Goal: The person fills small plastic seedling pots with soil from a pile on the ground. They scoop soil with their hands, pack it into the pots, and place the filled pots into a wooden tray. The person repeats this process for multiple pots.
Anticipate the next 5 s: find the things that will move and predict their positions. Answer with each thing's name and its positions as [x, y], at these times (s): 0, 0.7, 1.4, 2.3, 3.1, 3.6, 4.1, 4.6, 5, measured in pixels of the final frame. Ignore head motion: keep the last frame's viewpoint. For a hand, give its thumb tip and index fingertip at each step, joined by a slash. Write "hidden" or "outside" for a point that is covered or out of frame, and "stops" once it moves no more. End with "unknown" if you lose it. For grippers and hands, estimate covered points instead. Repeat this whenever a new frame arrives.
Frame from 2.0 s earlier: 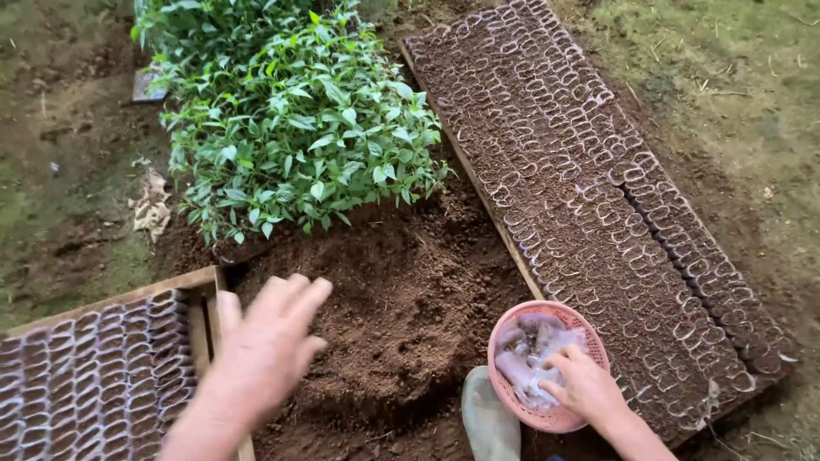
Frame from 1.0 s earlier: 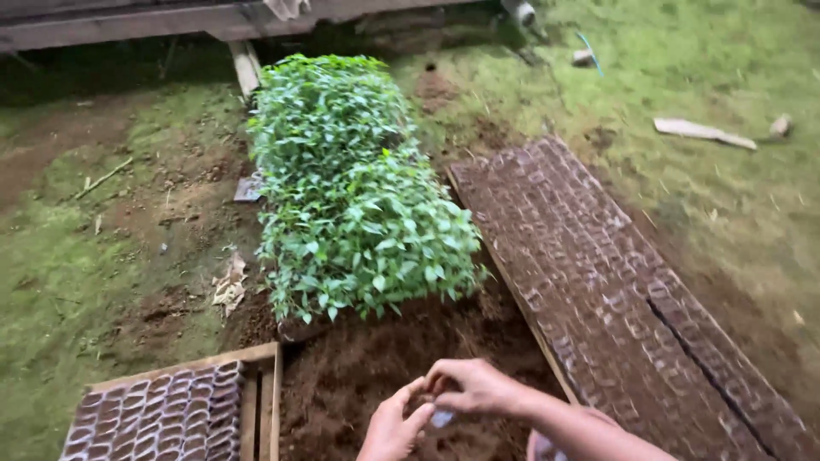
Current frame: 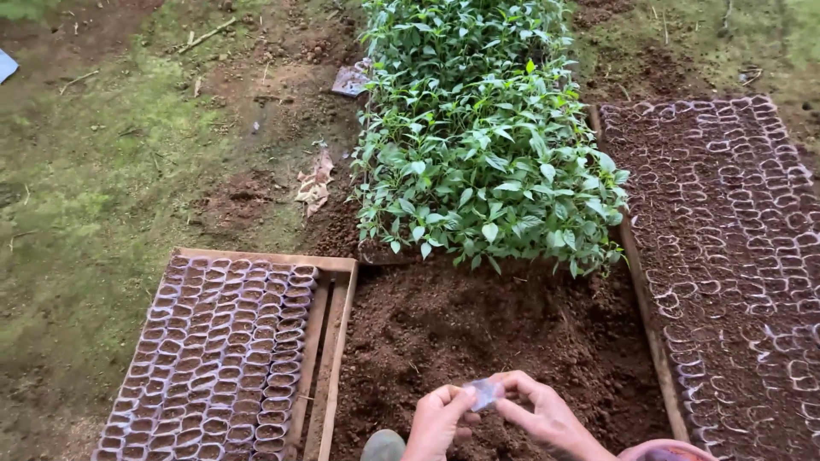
small translucent plastic seedling pot: [480, 394] [480, 405] [480, 400] [486, 416] [478, 425] [478, 432] [457, 390] [467, 392] [471, 389]
left hand: [472, 393]/[472, 401] [470, 396]/[463, 400] [470, 406]/[465, 408] [479, 422]/[472, 420] [472, 434]/[464, 417] [480, 434]/[473, 430] [454, 398]/[456, 400] [463, 400]/[460, 402] [467, 401]/[464, 405]
right hand: [494, 401]/[488, 395] [496, 412]/[479, 399] [488, 430]/[483, 420] [489, 414]/[489, 421] [501, 418]/[492, 420] [482, 420]/[484, 422] outside/[485, 432] [501, 378]/[491, 375] [495, 400]/[479, 376]

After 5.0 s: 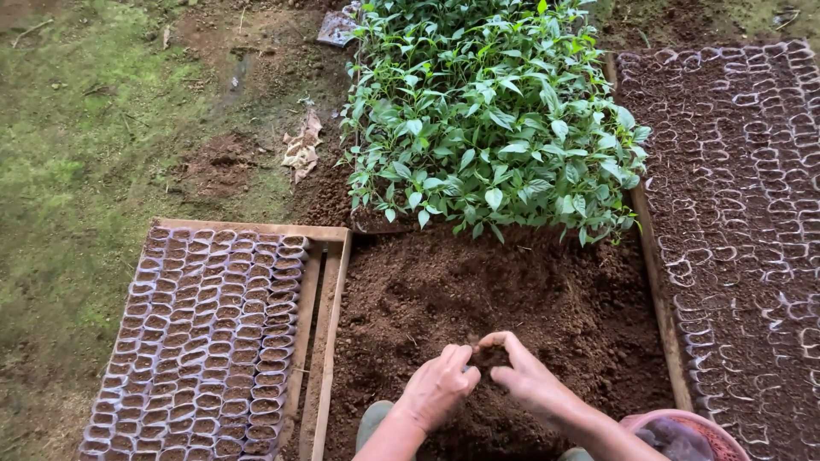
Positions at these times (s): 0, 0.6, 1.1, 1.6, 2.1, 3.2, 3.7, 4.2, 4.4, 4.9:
left hand: [466, 372]/[463, 376] [463, 366]/[458, 373] [456, 367]/[457, 373] [459, 367]/[455, 370] [455, 366]/[453, 371] [456, 363]/[462, 363] [464, 366]/[460, 351] [473, 374]/[475, 342] [473, 379]/[476, 353] [472, 385]/[478, 364]
right hand: [496, 373]/[479, 348] [514, 353]/[505, 321] [510, 394]/[506, 388] [491, 339]/[473, 344] [489, 341]/[471, 321] [482, 361]/[462, 355] [483, 363]/[487, 356] [483, 368]/[456, 354] [478, 379]/[470, 363] [492, 378]/[457, 356]

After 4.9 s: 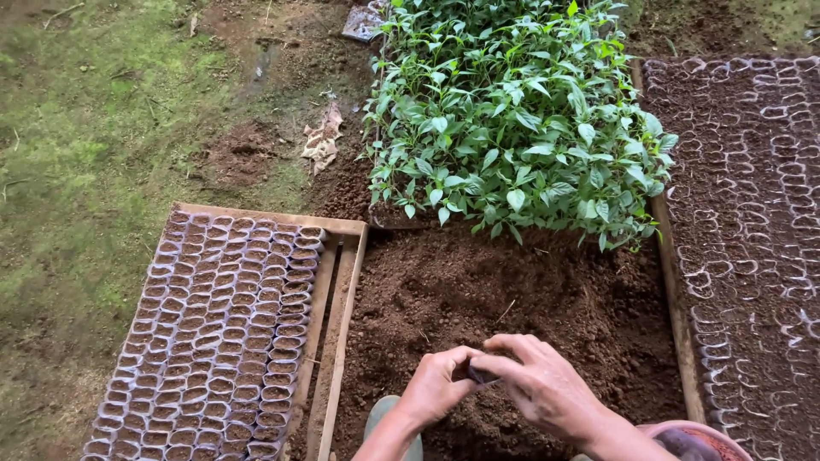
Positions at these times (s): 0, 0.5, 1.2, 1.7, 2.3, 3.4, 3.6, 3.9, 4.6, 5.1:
small translucent plastic seedling pot: [480, 373] [483, 398] [488, 386] [489, 386] [483, 399] [470, 376] [472, 375] [472, 383] [459, 361] [471, 369]
left hand: [485, 386]/[492, 365] [482, 414]/[492, 393] [494, 411]/[501, 376] [495, 408]/[502, 375] [492, 427]/[498, 394] [484, 394]/[487, 369] [488, 394]/[489, 369] [491, 399]/[494, 375] [469, 375]/[472, 349] [483, 383]/[485, 351]
right hand: [506, 379]/[473, 356] [487, 403]/[479, 387] [506, 385]/[505, 376] [534, 389]/[487, 369] [492, 411]/[485, 404] [542, 349]/[554, 345] [502, 381]/[488, 360] [492, 398]/[474, 378] [493, 328]/[478, 304] [532, 346]/[521, 344]

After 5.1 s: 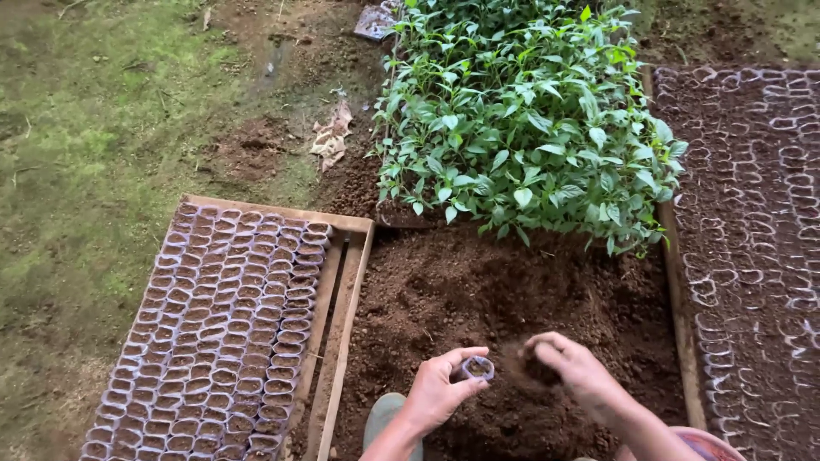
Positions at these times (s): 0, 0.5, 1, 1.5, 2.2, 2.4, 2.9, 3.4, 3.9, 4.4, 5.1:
small translucent plastic seedling pot: [475, 370] [488, 376] [477, 370] [484, 397] [481, 386] [483, 389] [494, 415] [495, 411] [497, 407] [494, 402] [488, 383]
left hand: [486, 385]/[489, 353] [498, 397]/[499, 372] [490, 387]/[497, 350] [485, 374]/[508, 375] [473, 381]/[485, 370] [473, 384]/[493, 372] [490, 401]/[499, 393] [490, 402]/[498, 393] [492, 400]/[500, 388] [487, 394]/[502, 378] [473, 385]/[499, 368]
right hand: [536, 349]/[525, 347] [517, 333]/[512, 359] [494, 383]/[489, 357] [500, 391]/[486, 395] [526, 411]/[484, 390] [533, 389]/[494, 384] [498, 402]/[478, 383] [497, 399]/[503, 391] [497, 408]/[506, 384] [541, 376]/[526, 364] [511, 397]/[506, 384]

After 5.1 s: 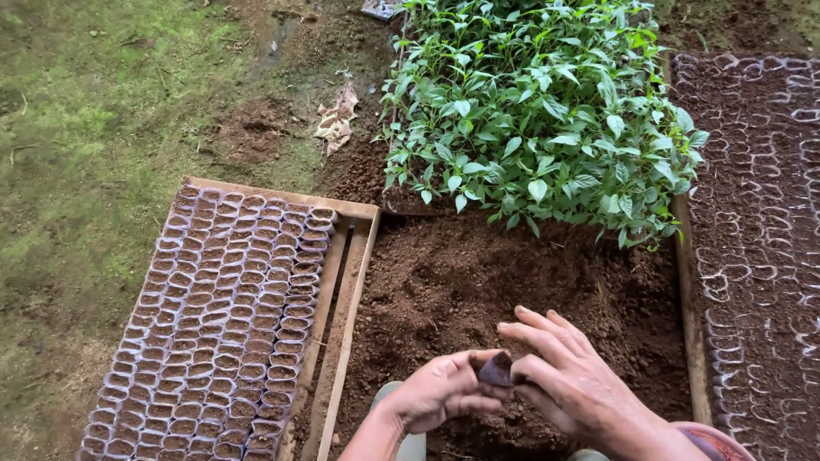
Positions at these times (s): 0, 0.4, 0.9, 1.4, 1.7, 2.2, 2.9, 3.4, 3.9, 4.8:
small translucent plastic seedling pot: [495, 371] [496, 377] [500, 381] [496, 389] [485, 373] [473, 343] [500, 362] [501, 366] [486, 373] [506, 390]
left hand: [479, 373]/[505, 357] [506, 400]/[506, 372] [504, 399]/[509, 375] [499, 408]/[502, 384] [487, 390]/[499, 365] [492, 361]/[492, 326] [515, 381]/[517, 341] [512, 381]/[514, 365] [489, 379]/[505, 353] [493, 387]/[514, 373]
right hand: [517, 386]/[512, 373] [516, 401]/[522, 387] [543, 387]/[531, 382] [527, 406]/[499, 389] [528, 334]/[489, 319] [471, 365]/[468, 343] [571, 312]/[562, 330] [538, 368]/[502, 357] [537, 396]/[483, 368] [553, 375]/[542, 360]

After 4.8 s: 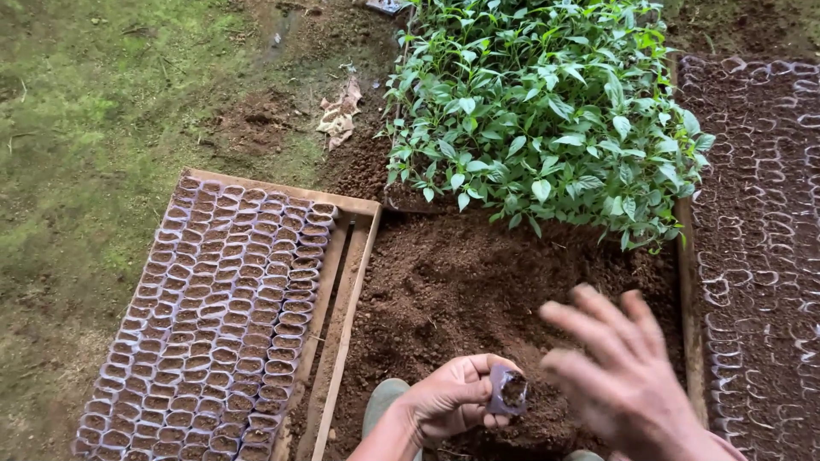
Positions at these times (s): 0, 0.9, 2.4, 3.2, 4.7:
small translucent plastic seedling pot: [506, 391] [513, 401] [474, 353] [482, 353] [483, 353]
left hand: [493, 387]/[515, 373] [501, 404]/[518, 387] [488, 373]/[493, 334] [499, 370]/[506, 342] [494, 367]/[507, 338]
right hand: [554, 377]/[544, 362] [540, 372]/[528, 364] [521, 259]/[499, 239] [533, 347]/[517, 334] [531, 400]/[523, 368]

